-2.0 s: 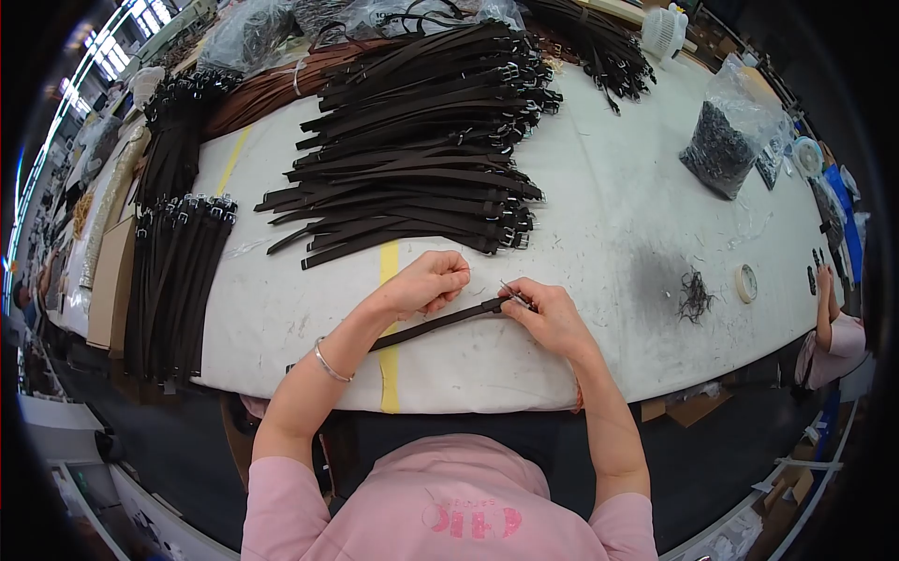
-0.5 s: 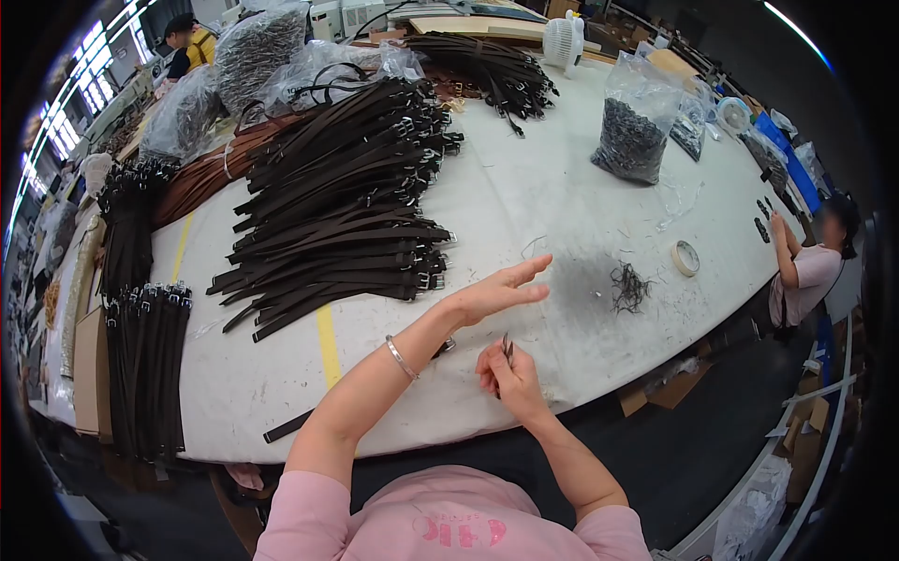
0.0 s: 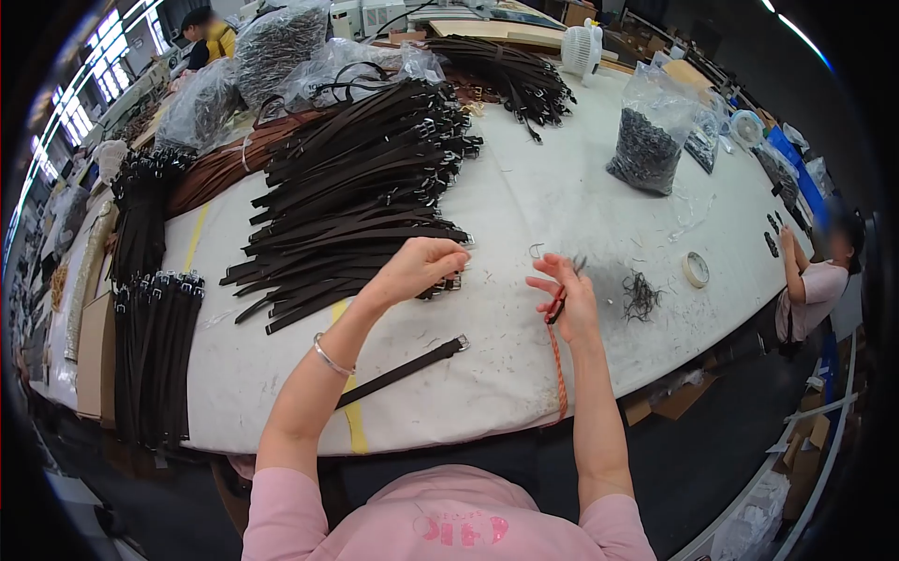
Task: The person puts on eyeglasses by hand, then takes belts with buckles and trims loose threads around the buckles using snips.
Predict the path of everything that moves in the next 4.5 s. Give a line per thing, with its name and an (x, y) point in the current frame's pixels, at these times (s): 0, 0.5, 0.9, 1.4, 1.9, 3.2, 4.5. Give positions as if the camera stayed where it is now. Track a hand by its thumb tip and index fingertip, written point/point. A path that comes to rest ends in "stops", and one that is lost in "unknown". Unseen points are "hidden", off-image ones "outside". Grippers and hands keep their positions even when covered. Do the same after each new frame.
thread snips with orange cord: (556, 306) (452, 340) (450, 354) (451, 357) (482, 365) (474, 347) (461, 340)
dark brown belt with buckle: (385, 380) (350, 391) (350, 388) (348, 389) (377, 405) stops
dark brown belt with buckle: hidden hidden hidden hidden (341, 354) (377, 368) (377, 365)
left hand: (465, 256)/(468, 262) (387, 296)/(391, 291) (390, 285)/(390, 272) (380, 279)/(381, 271) (381, 368)/(386, 359) (448, 334)/(444, 329) (443, 323)/(438, 324)
right hand: (567, 257)/(545, 258) (445, 342)/(447, 329) (451, 358)/(446, 344) (451, 360)/(444, 345) (468, 369)/(468, 357) (472, 358)/(483, 344) (461, 347)/(467, 342)

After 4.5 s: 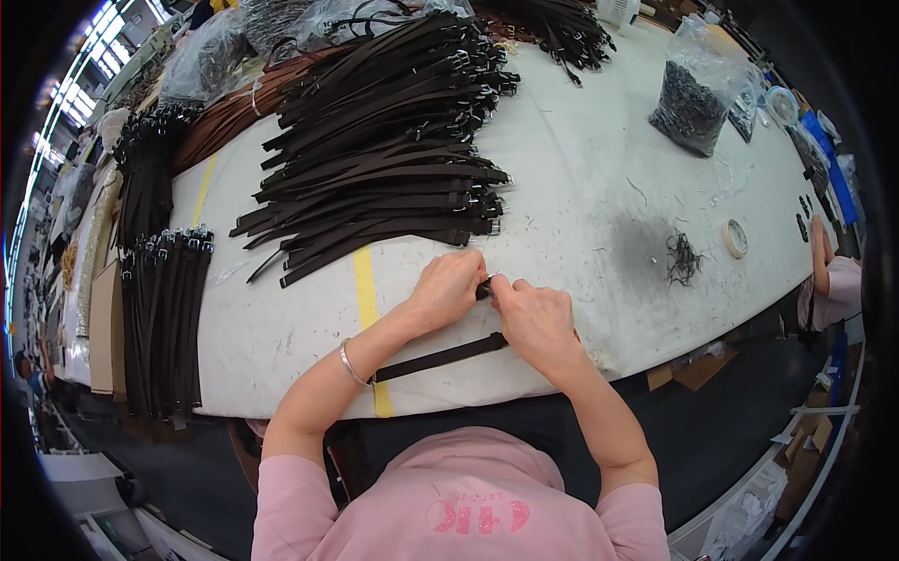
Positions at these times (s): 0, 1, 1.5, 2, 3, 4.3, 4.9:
thread snips with orange cord: (500, 293) (497, 295) (487, 287) (485, 286) (482, 283) (509, 266) (496, 270)
left hand: (480, 273)/(475, 273) (468, 288)/(467, 279) (465, 285)/(463, 281) (466, 284)/(463, 278) (463, 273)/(460, 275) (454, 285)/(465, 274) (475, 283)/(477, 273)
right hand: (501, 300)/(507, 296) (499, 310)/(509, 295) (493, 300)/(503, 292) (490, 297)/(501, 289) (486, 297)/(498, 288) (501, 276)/(498, 271) (492, 280)/(495, 273)

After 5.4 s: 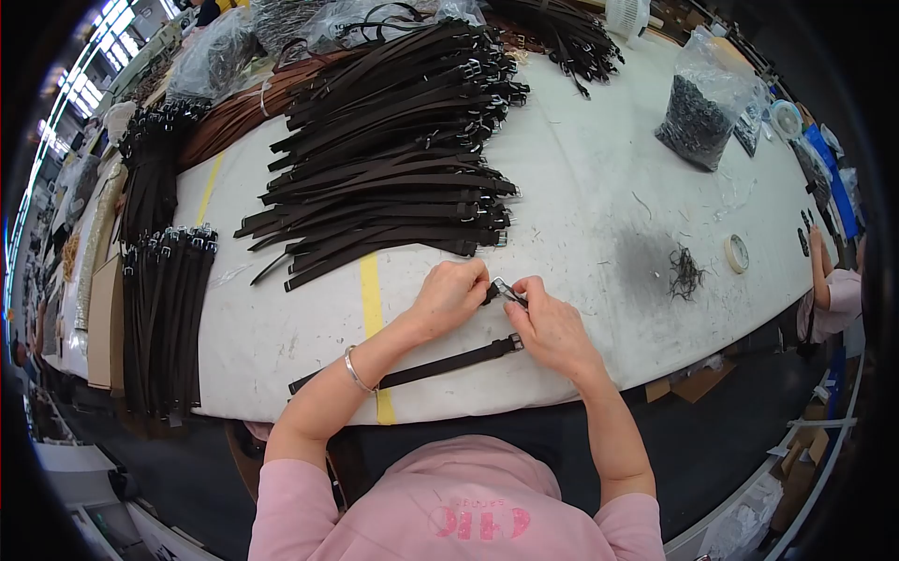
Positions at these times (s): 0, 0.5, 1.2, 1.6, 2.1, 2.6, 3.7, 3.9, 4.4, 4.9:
thread snips with orange cord: (511, 295) (498, 299) (501, 301) (499, 303) stops
left hand: (486, 284)/(481, 282) (484, 279)/(476, 289) (466, 273)/(462, 281) (477, 296)/(474, 288) (472, 290)/(469, 289) (469, 302)/(468, 297) stops
right hand: (512, 309)/(521, 291) (503, 313)/(516, 304) (504, 315)/(519, 308) (503, 318)/(516, 305) (501, 315)/(516, 309) (501, 314)/(514, 307) (499, 320)/(514, 311) (497, 319)/(512, 309) stops

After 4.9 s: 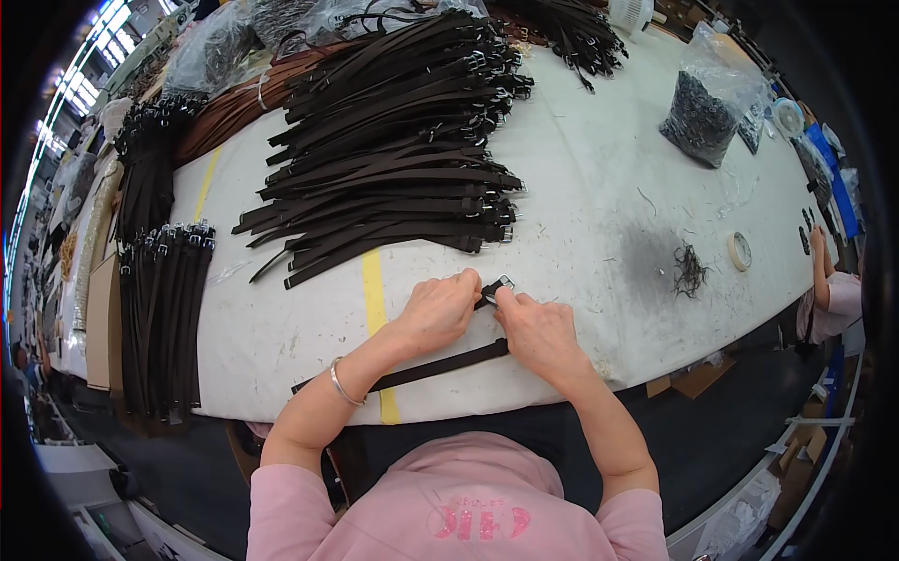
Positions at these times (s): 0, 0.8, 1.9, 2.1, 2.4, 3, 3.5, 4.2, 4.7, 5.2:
thread snips with orange cord: (499, 299) (496, 304) (494, 301) (496, 302) (493, 305) (490, 305) (491, 305) (498, 313) (503, 315) (614, 243)
left hand: (474, 296)/(467, 291) (474, 295)/(467, 290) (469, 295)/(469, 295) (469, 292)/(468, 293) (469, 291)/(467, 292) (472, 290)/(469, 289) (472, 290)/(473, 285) (566, 250)/(557, 251) (660, 281)/(669, 265) (459, 277)/(461, 267)
right hand: (500, 315)/(511, 309) (500, 316)/(514, 308) (504, 314)/(509, 306) (501, 314)/(513, 307) (497, 319)/(512, 310) (494, 320)/(509, 312) (495, 315)/(506, 310) (505, 325)/(514, 308) (508, 318)/(516, 306) (620, 250)/(617, 244)

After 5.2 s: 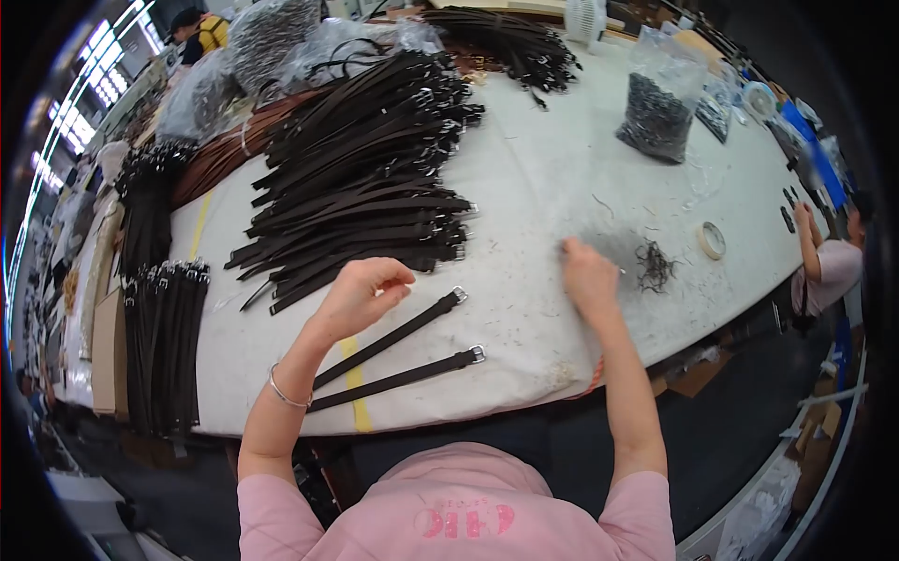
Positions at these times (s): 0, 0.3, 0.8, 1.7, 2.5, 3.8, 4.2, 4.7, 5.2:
thread snips with orange cord: (566, 248) (530, 265) (465, 302) (442, 303) (443, 308) (475, 271) (543, 252) (479, 291) (471, 323)
dark brown belt with buckle: (379, 345) (373, 343) (370, 352) (364, 351) (359, 349) (350, 350) (348, 366) stops
dark brown belt with buckle: hidden hidden hidden hidden hidden hidden hidden (339, 266) (333, 326)
left hand: (407, 290)/(408, 282) (404, 333)/(405, 320) (404, 333)/(418, 310) (402, 334)/(418, 310) (401, 334)/(414, 313) (402, 335)/(419, 310) (379, 298)/(382, 293) (389, 261)/(388, 250) (360, 313)/(361, 322)
right hand: (572, 255)/(570, 249) (544, 254)/(545, 242) (466, 315)/(477, 297) (448, 311)/(459, 305) (447, 315)/(459, 308) (478, 280)/(489, 274) (536, 259)/(550, 253) (469, 299)/(482, 280) (463, 333)/(463, 317)

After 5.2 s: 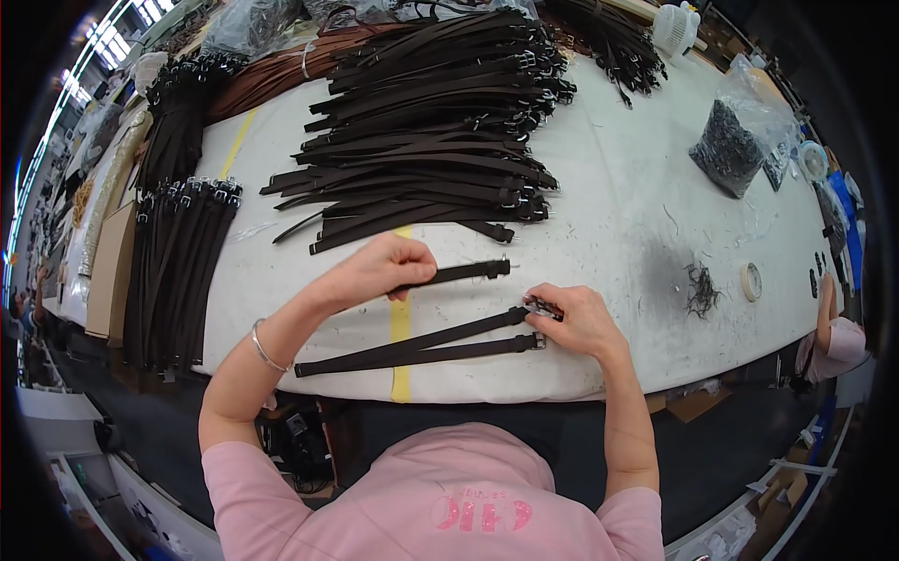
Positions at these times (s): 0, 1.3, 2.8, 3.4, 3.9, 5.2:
thread snips with orange cord: (542, 309) (552, 311) (510, 276) (512, 274) (511, 275) (501, 285)
dark brown belt with buckle: (400, 285) (411, 314) stops
left hand: (433, 275)/(429, 284) (484, 352)/(475, 347) (496, 269)/(494, 266) (498, 258)/(496, 256) (485, 255)/(483, 249) (479, 276)/(481, 270)
right hand: (533, 317)/(534, 300) (544, 324)/(544, 303) (523, 292)/(526, 283) (518, 283)/(527, 276) (520, 285)/(528, 279) (504, 300)/(518, 296)

